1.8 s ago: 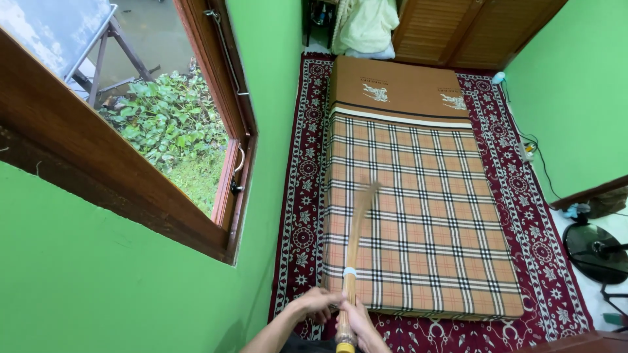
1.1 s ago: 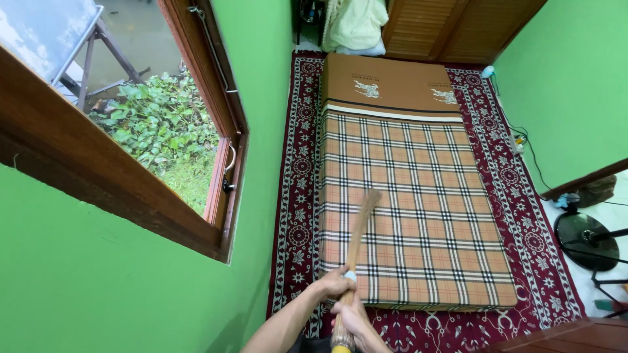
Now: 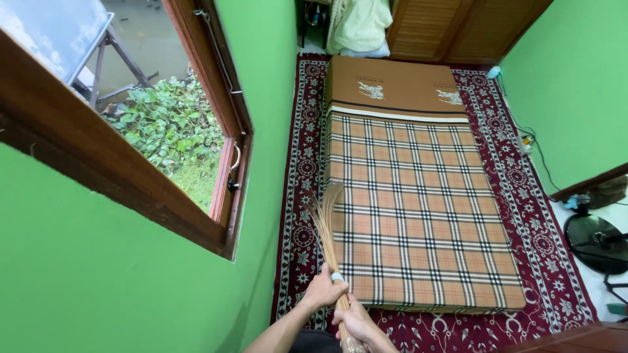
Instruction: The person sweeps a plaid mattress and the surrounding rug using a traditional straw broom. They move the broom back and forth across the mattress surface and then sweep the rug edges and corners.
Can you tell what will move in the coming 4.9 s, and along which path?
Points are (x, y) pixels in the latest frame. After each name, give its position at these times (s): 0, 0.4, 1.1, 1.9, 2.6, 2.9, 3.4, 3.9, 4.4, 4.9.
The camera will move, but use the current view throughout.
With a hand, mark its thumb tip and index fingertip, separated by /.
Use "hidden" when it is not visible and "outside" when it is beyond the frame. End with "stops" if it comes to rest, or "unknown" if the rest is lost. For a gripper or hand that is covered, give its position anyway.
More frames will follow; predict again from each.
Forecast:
straw broom with white band: (333, 263) (364, 234) (328, 258) (378, 272) (362, 241) (396, 243) (339, 248) (384, 227) (335, 245) (393, 212)
left hand: (346, 285)/(335, 276) (372, 263)/(369, 237) (342, 279)/(335, 264) (389, 297)/(377, 287) (374, 263)/(365, 239) (381, 278)/(377, 267) (350, 322)/(344, 317) (364, 311)/(358, 279) (343, 324)/(334, 302) (368, 278)/(361, 257)
right hand: (335, 321)/(345, 293) (352, 300)/(374, 268) (336, 319)/(347, 283) (373, 326)/(385, 299) (358, 310)/(377, 277) (376, 282)/(393, 274) (333, 293)/(345, 277) (359, 272)/(383, 260) (328, 295)/(341, 272) (363, 248)/(380, 236)

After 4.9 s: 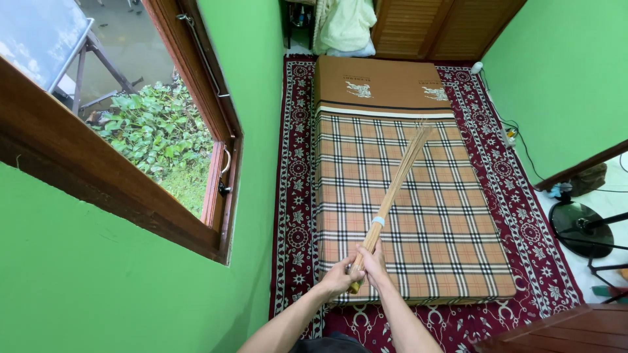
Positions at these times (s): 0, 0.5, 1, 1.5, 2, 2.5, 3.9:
straw broom with white band: (385, 208) (323, 217) (363, 241) (374, 226) (350, 272) (322, 250) (365, 244)
left hand: (364, 274)/(356, 254) (351, 286)/(336, 276) (360, 303)/(350, 285) (352, 311)/(349, 289) (334, 327)/(322, 326) (334, 251)/(319, 240) (375, 253)/(375, 253)
right hand: (357, 245)/(373, 232) (327, 263)/(335, 242) (344, 284)/(353, 270) (348, 277)/(357, 268) (330, 290)/(320, 301) (321, 307)/(329, 284) (362, 310)/(373, 285)

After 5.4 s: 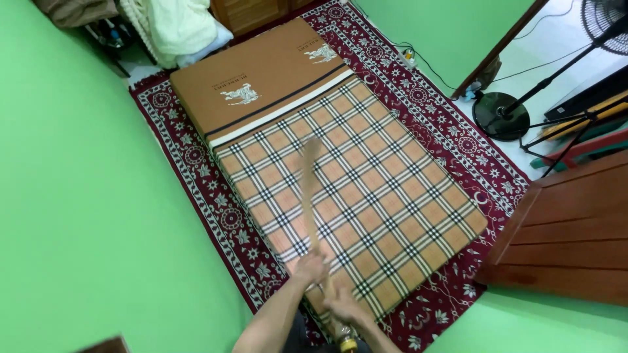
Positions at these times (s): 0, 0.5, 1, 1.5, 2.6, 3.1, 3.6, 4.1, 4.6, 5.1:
straw broom with white band: (315, 244) (284, 171) (252, 201) (307, 129) (222, 119) (261, 54) (262, 93) (206, 80) (278, 41) (186, 65)
left hand: (330, 261)/(326, 263) (291, 194)/(295, 185) (266, 216)/(266, 216) (315, 157)/(315, 143) (236, 139)/(238, 139) (265, 84)/(267, 71) (265, 112)/(266, 111) (220, 93)/(219, 95) (273, 53)/(279, 50) (203, 81)/(199, 82)
right hand: (324, 305)/(327, 280) (275, 241)/(289, 217) (259, 252)/(263, 239) (296, 194)/(314, 174) (208, 148)/(226, 144) (239, 111)/(263, 102) (239, 110)/(253, 113) (202, 102)/(220, 108) (258, 84)/(279, 76) (196, 84)/(205, 88)

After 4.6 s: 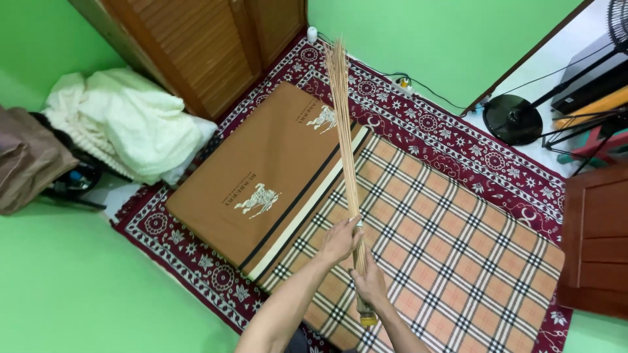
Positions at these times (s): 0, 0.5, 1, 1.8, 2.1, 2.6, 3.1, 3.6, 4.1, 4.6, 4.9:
straw broom with white band: (353, 203) (236, 260) (285, 186) (293, 165) (273, 167) (264, 205) (228, 302) (321, 330) (341, 350) outside outside
left hand: (363, 231)/(360, 216) (263, 268)/(255, 266) (294, 206)/(294, 195) (304, 202)/(300, 180) (288, 191)/(286, 191) (273, 232)/(255, 210) (261, 314)/(257, 310) outside/(339, 342) outside outside outside
right hand: (353, 270)/(366, 241) (278, 304)/(274, 283) (294, 245)/(303, 219) (294, 230)/(310, 207) (268, 191)/(278, 190) (267, 253)/(284, 237) (253, 350)/(263, 323) outside outside outside outside

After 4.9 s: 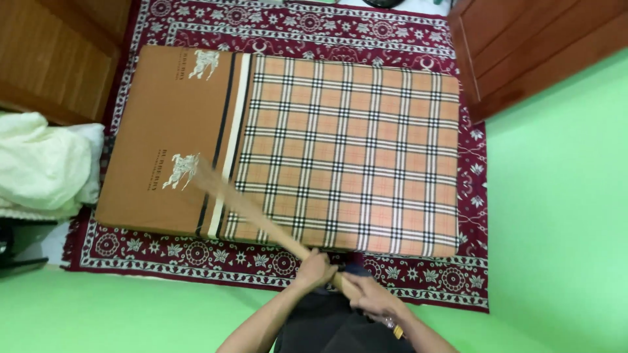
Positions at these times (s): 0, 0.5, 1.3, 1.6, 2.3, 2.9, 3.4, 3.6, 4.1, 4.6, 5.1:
straw broom with white band: (299, 251) (429, 245) (471, 201) (509, 215) (446, 277) (382, 279) (365, 336) (350, 300) (304, 348) (284, 300) (354, 343)
left hand: (337, 265)/(326, 268) (441, 280)/(434, 272) (495, 233)/(471, 222) (527, 233)/(505, 227) (449, 305)/(440, 293) (378, 289)/(381, 264) outside/(377, 328) (338, 323)/(351, 286) outside/(318, 338) (264, 324)/(292, 290) outside/(361, 333)
right hand: (353, 304)/(340, 274) (432, 303)/(432, 281) (472, 256)/(474, 234) (487, 260)/(502, 242) (415, 319)/(432, 308) (337, 339)/(363, 321) outside (288, 350)/(321, 335) outside (218, 333)/(250, 329) (277, 344)/outside

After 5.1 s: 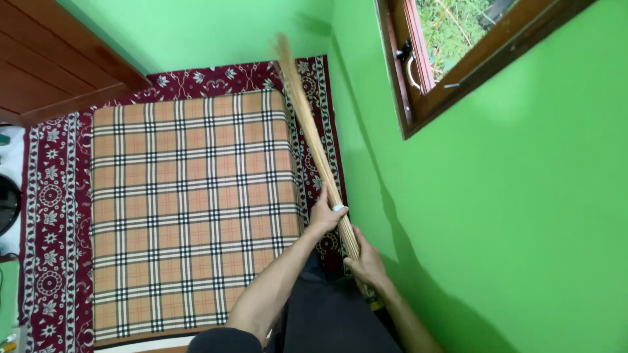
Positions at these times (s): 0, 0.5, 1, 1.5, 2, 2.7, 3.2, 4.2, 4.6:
straw broom with white band: (331, 189) (288, 176) (286, 97) (220, 78) (225, 59) (171, 11) outside (44, 57) outside
left hand: (349, 208)/(324, 183) (313, 186)/(286, 179) (300, 94)/(288, 103) (223, 75)/(229, 86) (231, 56)/(243, 64) outside/(177, 29) outside (19, 35)/(57, 55) outside
right hand: (343, 262)/(351, 226) (312, 210)/(307, 180) (301, 123)/(298, 113) (262, 73)/(249, 63) (258, 48)/(246, 50) outside outside (41, 20)/(36, 36) outside

